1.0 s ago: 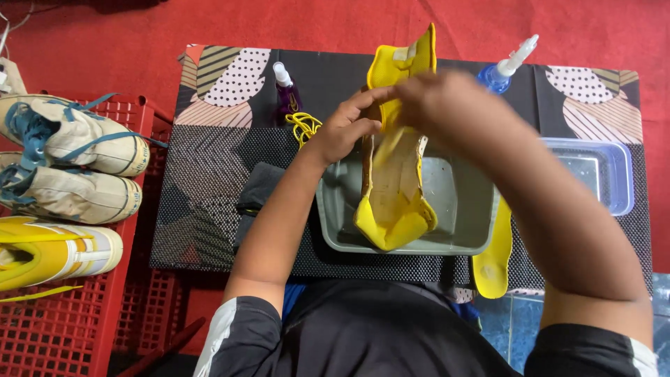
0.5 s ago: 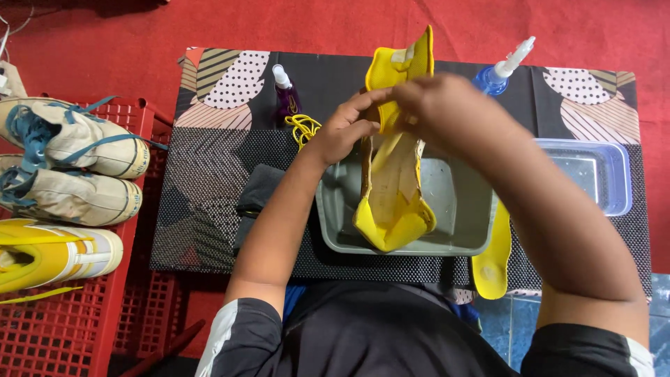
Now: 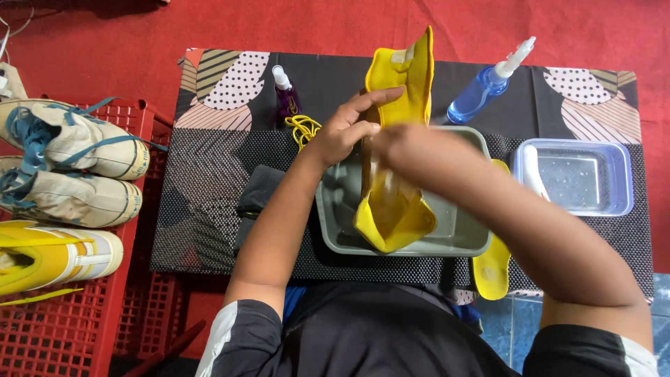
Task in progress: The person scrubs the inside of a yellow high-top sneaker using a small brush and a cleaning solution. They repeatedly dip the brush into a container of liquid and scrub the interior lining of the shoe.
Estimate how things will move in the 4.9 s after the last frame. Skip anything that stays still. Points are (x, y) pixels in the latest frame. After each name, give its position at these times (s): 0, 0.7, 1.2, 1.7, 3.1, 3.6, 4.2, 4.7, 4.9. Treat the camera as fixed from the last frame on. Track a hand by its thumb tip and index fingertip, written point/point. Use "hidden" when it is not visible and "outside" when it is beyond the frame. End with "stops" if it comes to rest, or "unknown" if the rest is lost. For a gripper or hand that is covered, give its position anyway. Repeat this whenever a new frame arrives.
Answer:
small yellow brush: (383, 183) (385, 162) (386, 155) hidden (386, 168) (388, 170) (390, 173) (392, 158) (391, 166)
right hand: (391, 156)/(385, 141) (395, 148)/(391, 128) (395, 143)/(388, 118) (400, 167)/(391, 152) (397, 148)/(396, 132) (391, 179)/(383, 169) (398, 153)/(393, 136) (397, 150)/(388, 123) (392, 172)/(380, 158)

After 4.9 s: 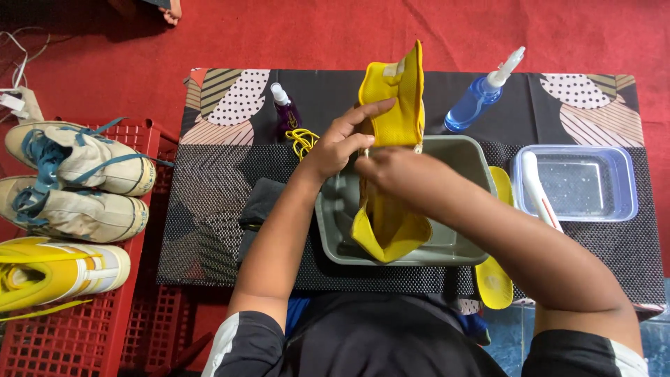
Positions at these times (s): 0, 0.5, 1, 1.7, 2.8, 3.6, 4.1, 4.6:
small yellow brush: (384, 174) (381, 192) (380, 191) (383, 185) (385, 185) (384, 194) (383, 200) (381, 169)
right hand: (386, 180)/(374, 166) (387, 173)/(378, 154) (385, 174)/(376, 154) (391, 168)/(388, 146) (392, 166)/(387, 149) (384, 184)/(375, 170) (388, 177)/(380, 164) (391, 159)/(388, 138)

